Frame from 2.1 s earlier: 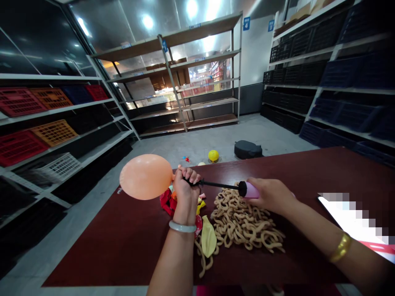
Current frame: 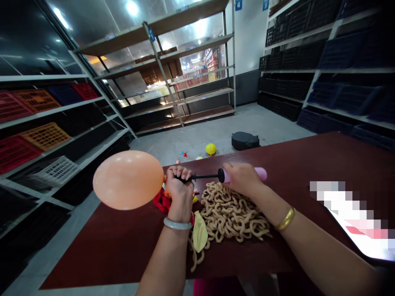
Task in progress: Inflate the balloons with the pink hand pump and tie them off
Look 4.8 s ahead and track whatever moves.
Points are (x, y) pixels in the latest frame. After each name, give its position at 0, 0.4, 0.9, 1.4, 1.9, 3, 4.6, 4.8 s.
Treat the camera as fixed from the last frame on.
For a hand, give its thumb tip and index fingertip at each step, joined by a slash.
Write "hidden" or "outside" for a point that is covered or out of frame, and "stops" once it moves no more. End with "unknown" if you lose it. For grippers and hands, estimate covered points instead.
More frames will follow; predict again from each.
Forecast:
peach balloon: (128, 180) (146, 174) (121, 185) (145, 172) (116, 180) (113, 186) hidden (122, 170)
pink hand pump: (226, 175) (221, 182) (232, 170) (224, 181) (229, 170) (230, 172) (223, 182) (228, 177)
left hand: (178, 167)/(176, 175) (196, 168)/(193, 177) (168, 166)/(167, 173) (199, 167)/(196, 176) (168, 166)/(165, 173) (168, 167)/(165, 172) unknown
right hand: (224, 181)/(226, 171) (214, 186)/(217, 177) (229, 174)/(230, 162) (219, 184)/(221, 174) (228, 175)/(227, 165) (228, 176)/(227, 164) (216, 187)/(221, 178) (223, 184)/(229, 173)

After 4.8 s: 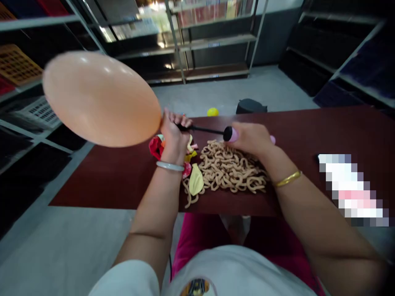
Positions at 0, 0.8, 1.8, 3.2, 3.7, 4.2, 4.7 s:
peach balloon: (102, 99) hidden (139, 107) (127, 112) (105, 107) (141, 103) (59, 76)
pink hand pump: (233, 134) (227, 139) (230, 138) (230, 136) (243, 127) (230, 136) (242, 129)
right hand: (225, 141)/(234, 131) (218, 143)/(226, 133) (222, 143)/(227, 135) (223, 142)/(228, 132) (231, 136)/(237, 123) (220, 143)/(228, 133) (232, 138)/(237, 125)

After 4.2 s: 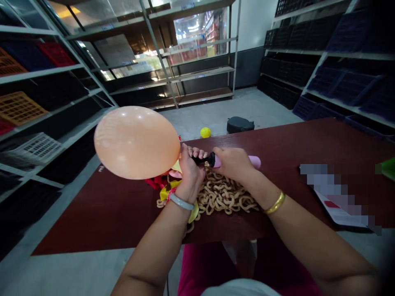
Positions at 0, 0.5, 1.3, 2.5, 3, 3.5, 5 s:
peach balloon: (137, 142) (69, 134) (127, 157) hidden (235, 100) (198, 102) (183, 115)
pink hand pump: (218, 160) (222, 157) (216, 163) (253, 168) stops
left hand: (177, 148)/(192, 156) (147, 132)/(152, 149) (183, 141)/(190, 153) unknown
right hand: (211, 166)/(217, 156) (221, 161)/(224, 149) (210, 169)/(208, 153) unknown

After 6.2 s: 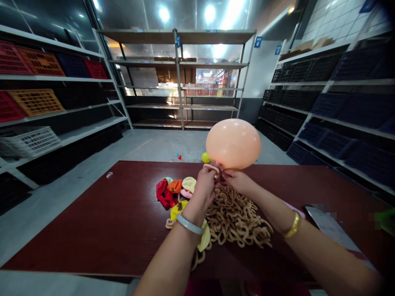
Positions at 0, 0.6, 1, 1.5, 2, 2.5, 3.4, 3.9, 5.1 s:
peach balloon: (233, 144) (220, 142) (206, 133) (217, 140) (222, 149) (224, 142) (224, 143) (228, 142) (226, 141)
left hand: (221, 167)/(220, 170) (220, 175)/(217, 171) (210, 166)/(211, 171) (222, 175)/(223, 174) (223, 175)/(225, 178) (226, 170)/(228, 172) (227, 174)/(229, 176) (228, 173)/(230, 175) (231, 174)/(233, 176)
right hand: (218, 175)/(216, 177) (218, 172)/(217, 172) (223, 174)/(222, 176) (226, 178)/(222, 178) (227, 174)/(228, 173) (231, 171)/(231, 173) (233, 172)/(234, 174) (236, 170)/(235, 169) (235, 170)/(235, 173)

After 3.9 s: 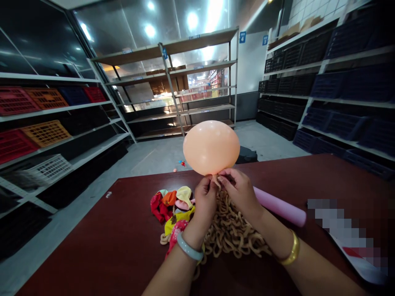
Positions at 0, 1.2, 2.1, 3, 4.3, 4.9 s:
peach balloon: (211, 148) (209, 147) (206, 149) (213, 144) (214, 147) (206, 141)
left hand: (215, 180)/(219, 182) (218, 181)/(222, 182) (218, 182)/(221, 186) (216, 179)/(220, 181) (220, 181)/(224, 182) (189, 173)/(189, 169)
right hand: (221, 177)/(221, 176) (221, 177)/(222, 179) (218, 183)/(218, 179) (220, 179)/(220, 181) (217, 177)/(216, 179) (211, 151)/(211, 152)

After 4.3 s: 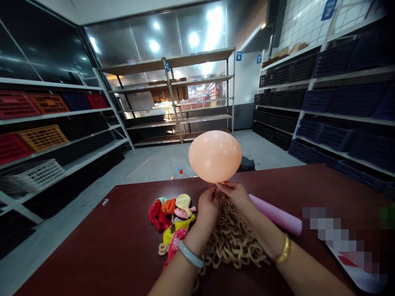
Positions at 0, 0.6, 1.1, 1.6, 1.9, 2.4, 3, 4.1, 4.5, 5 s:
peach balloon: (215, 156) (206, 150) (200, 172) hidden hidden hidden hidden hidden hidden hidden
pink hand pump: (264, 207) (264, 207) (264, 207) (264, 207) (264, 207) (254, 197) (225, 198) (229, 199) (223, 203) (224, 206)
pale yellow balloon: (183, 202) (183, 202) (187, 202) (198, 176) (215, 178) (188, 182) (184, 183) (189, 186) (184, 194) (152, 185)
left hand: (220, 189)/(223, 190) (190, 180)/(190, 177) (158, 180)/(156, 178) (191, 175)/(197, 176) (219, 191)/(221, 195) (189, 180)/(190, 176) (186, 179)/(189, 180) (203, 183)/(204, 176) (195, 180)/(200, 191) (165, 176)/(172, 187)
right hand: (217, 185)/(216, 187) (210, 160)/(210, 160) (187, 202)/(190, 198) (196, 176)/(199, 175) (213, 174)/(218, 173) (255, 203)/(252, 191) (224, 203)/(223, 188) (226, 204)/(224, 189) (222, 211)/(219, 194) (225, 212)/(221, 197)

